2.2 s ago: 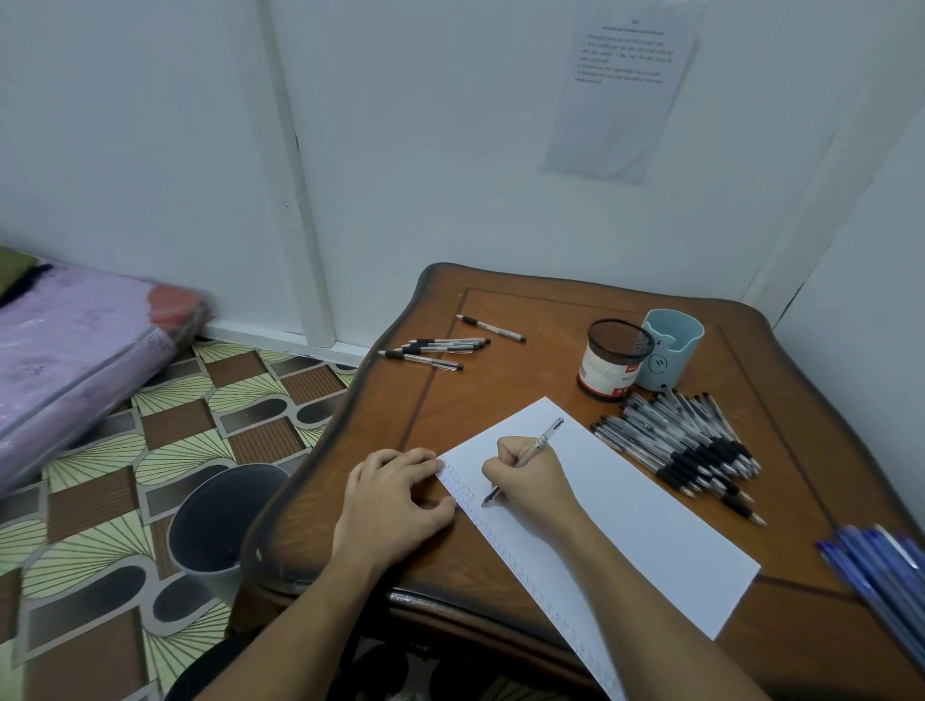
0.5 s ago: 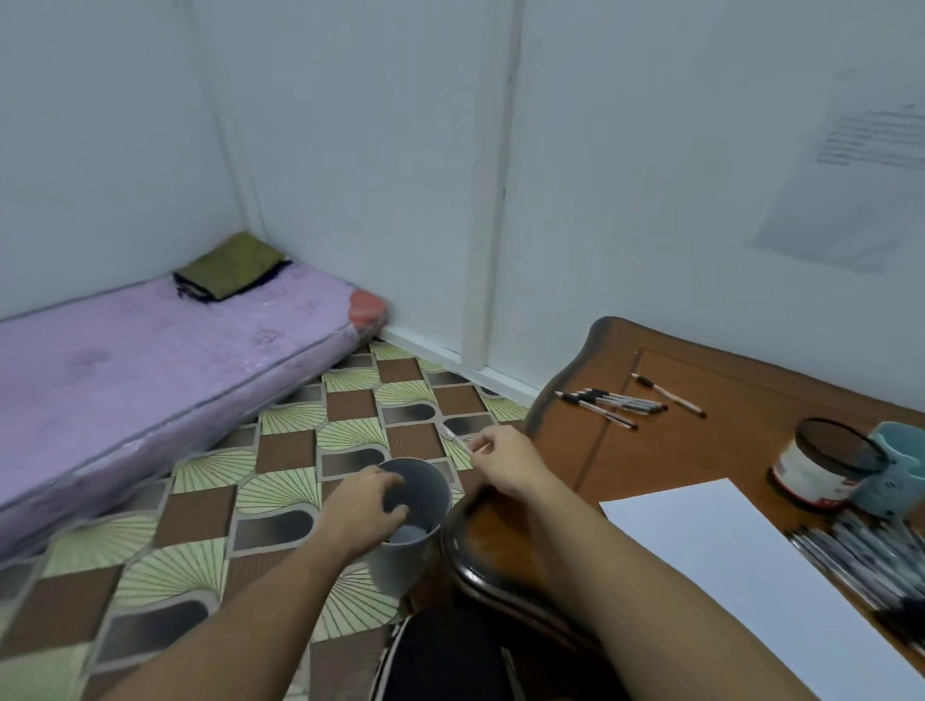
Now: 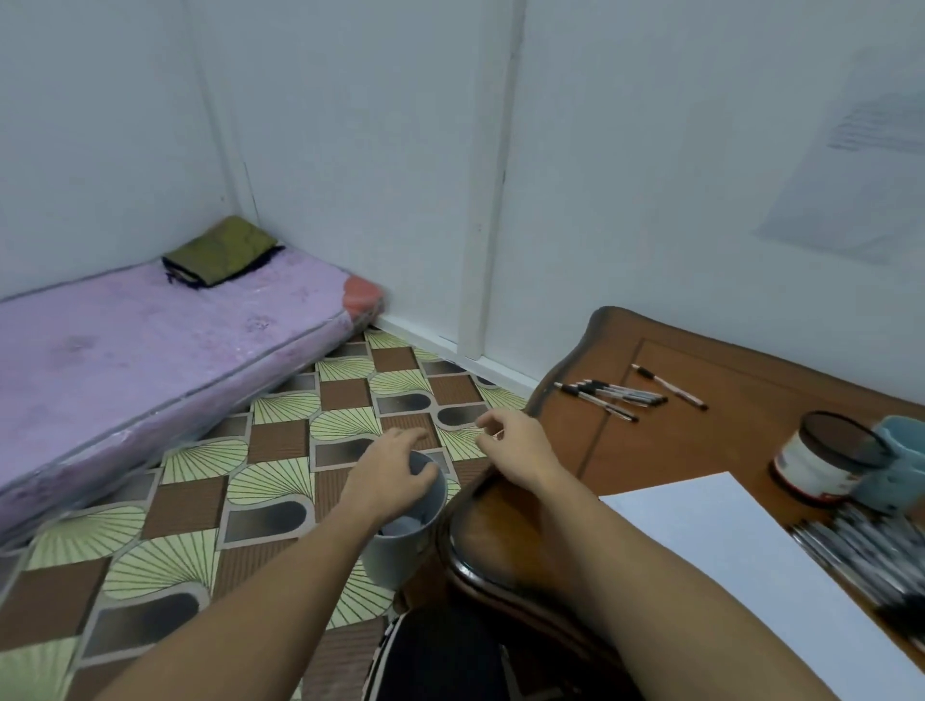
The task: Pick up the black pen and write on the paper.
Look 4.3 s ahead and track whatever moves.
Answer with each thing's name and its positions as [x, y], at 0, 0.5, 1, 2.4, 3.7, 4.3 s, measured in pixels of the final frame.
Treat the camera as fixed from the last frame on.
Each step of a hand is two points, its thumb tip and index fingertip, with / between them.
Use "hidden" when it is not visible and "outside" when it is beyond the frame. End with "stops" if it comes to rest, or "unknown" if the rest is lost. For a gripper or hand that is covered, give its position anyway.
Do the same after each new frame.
clear pen with black grip: [597, 402] [597, 402] [603, 406] [714, 528] [704, 533] [707, 533]
left hand: [436, 457]/[427, 422] [597, 497]/[589, 458] [611, 502]/[613, 472] [613, 509]/[615, 491] [614, 509]/[618, 500] [614, 508]/[617, 499]
right hand: [480, 431]/[475, 420] [633, 432]/[622, 416] [630, 419]/[632, 417] [674, 493]/[674, 517] [661, 529]/[703, 549] [664, 531]/[708, 548]

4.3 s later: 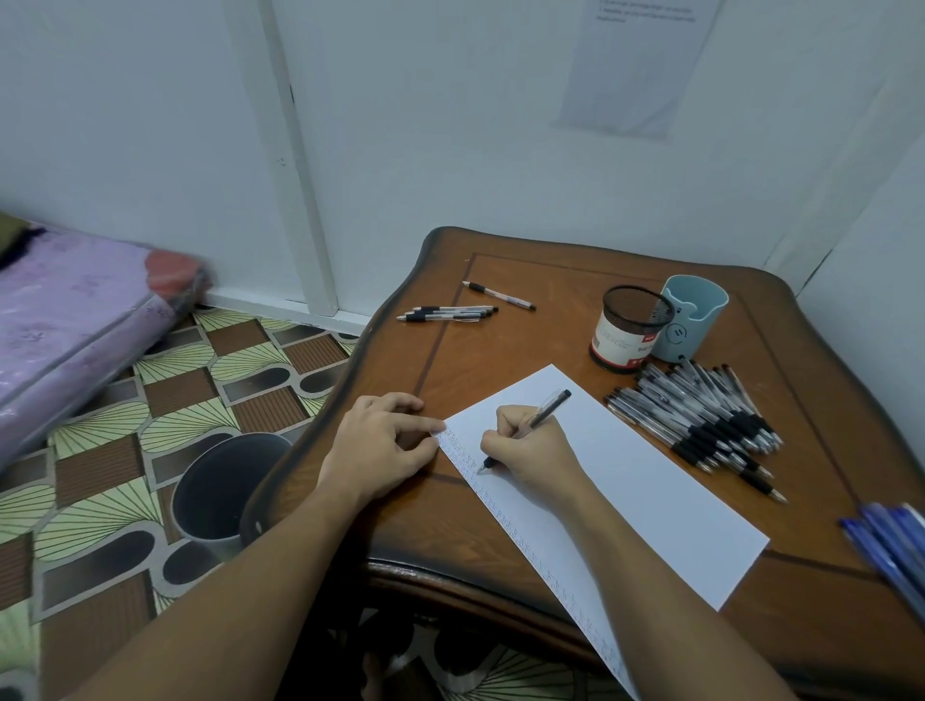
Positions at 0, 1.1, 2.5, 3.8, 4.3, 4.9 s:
clear pen with black grip: [525, 429] [552, 413] hidden hidden hidden hidden
clear pen with black grip: [458, 309] [458, 309] [458, 309] [558, 385] [535, 375] [540, 424]
right hand: [488, 440]/[525, 443] [552, 366]/[529, 395] [595, 357]/[577, 351] [545, 314]/[546, 311] [549, 348]/[511, 369] [477, 413]/[498, 440]

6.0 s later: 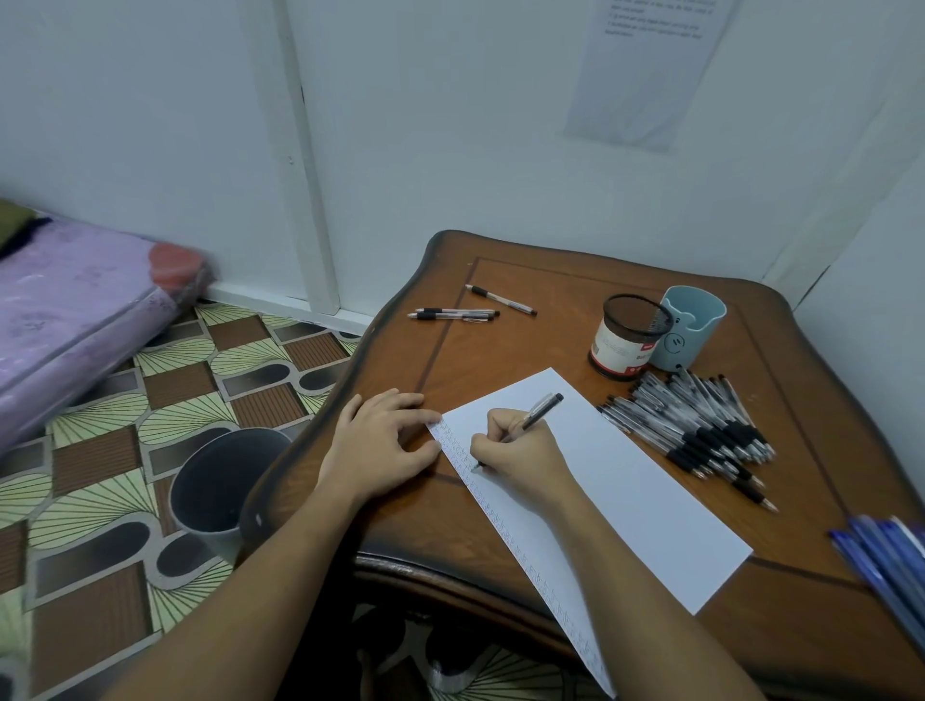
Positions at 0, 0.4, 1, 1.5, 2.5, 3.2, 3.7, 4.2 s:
clear pen with black grip: [519, 429] [524, 428] [523, 429] [526, 428] [564, 385] hidden hidden hidden
right hand: [477, 443]/[510, 452] [483, 441]/[515, 452] [483, 442]/[516, 449] [486, 443]/[521, 446] [564, 360]/[547, 353] [675, 374]/[668, 362] [491, 329]/[480, 310] [481, 333]/[483, 333]

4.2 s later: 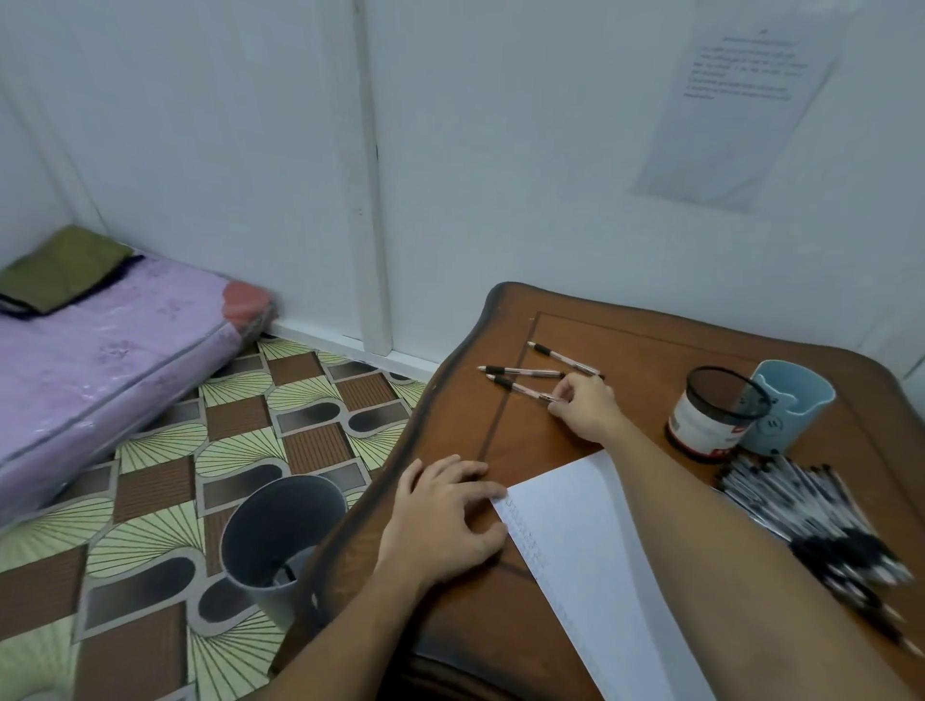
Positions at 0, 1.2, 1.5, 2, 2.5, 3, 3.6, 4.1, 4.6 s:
clear pen with black grip: [525, 390] [635, 520] [636, 544] [614, 539] [620, 538] [620, 540] [622, 539] [660, 527] [626, 530]
right hand: [548, 398]/[550, 399] [587, 483]/[589, 512] [550, 521]/[583, 543] [557, 543]/[598, 564] [562, 535]/[600, 558] [563, 541]/[602, 563] [567, 539]/[607, 559] [592, 509]/[612, 536] [620, 475]/[590, 492]

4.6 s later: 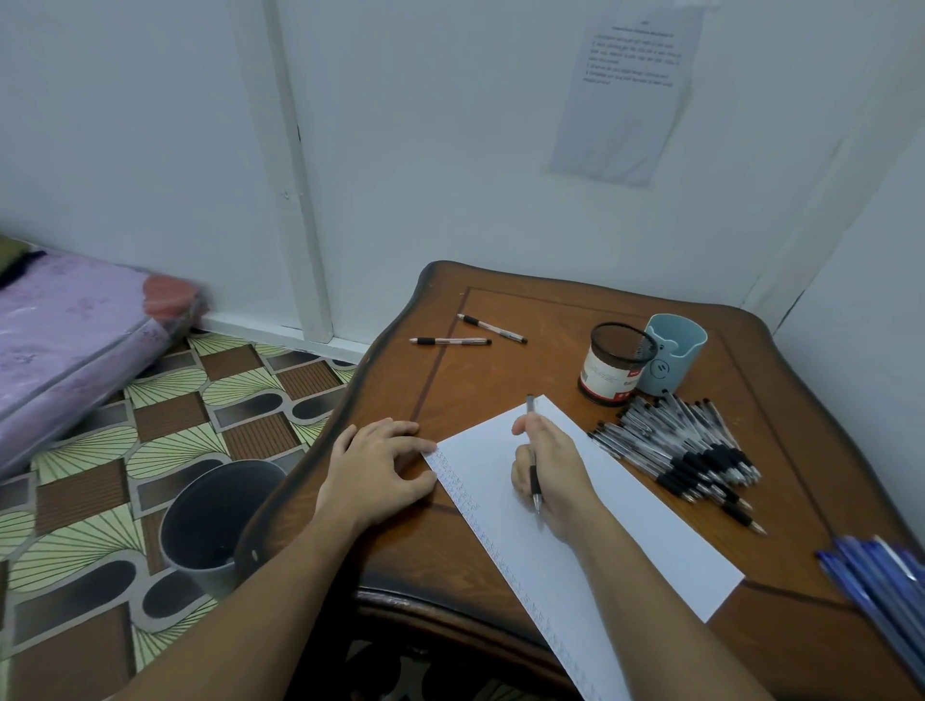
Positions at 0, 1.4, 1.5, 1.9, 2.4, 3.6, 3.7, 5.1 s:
clear pen with black grip: [451, 341] [451, 341] [451, 341] [451, 341] [446, 349] [530, 456] [524, 461] [528, 472]
right hand: [530, 416]/[506, 435] [633, 410]/[619, 402] [590, 405]/[577, 397] [482, 352]/[481, 330] [470, 354]/[473, 352] [505, 433]/[506, 454] [488, 442]/[488, 464] [488, 473]/[523, 491]

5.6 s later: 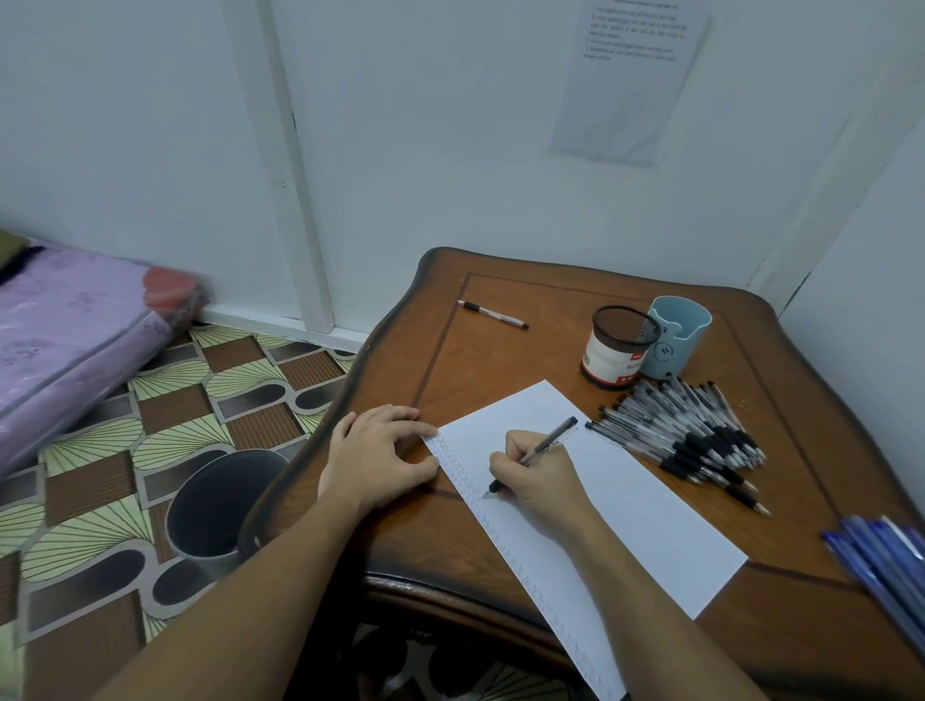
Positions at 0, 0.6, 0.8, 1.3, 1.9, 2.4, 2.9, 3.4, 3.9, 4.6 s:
clear pen with black grip: [532, 455] [560, 440] [556, 440] [532, 426] hidden hidden hidden hidden hidden hidden
clear pen with black grip: [493, 314] [493, 314] [493, 314] [493, 314] [493, 314] [493, 314] [492, 312] [523, 328] [555, 425] [546, 465]
right hand: [493, 458]/[527, 475] [519, 426]/[533, 453] [558, 396]/[534, 433] [531, 420]/[510, 404] [689, 406]/[689, 405] [530, 354]/[525, 343] [508, 323]/[520, 319] [552, 299]/[550, 295] [571, 358]/[538, 369] [480, 441]/[500, 462]

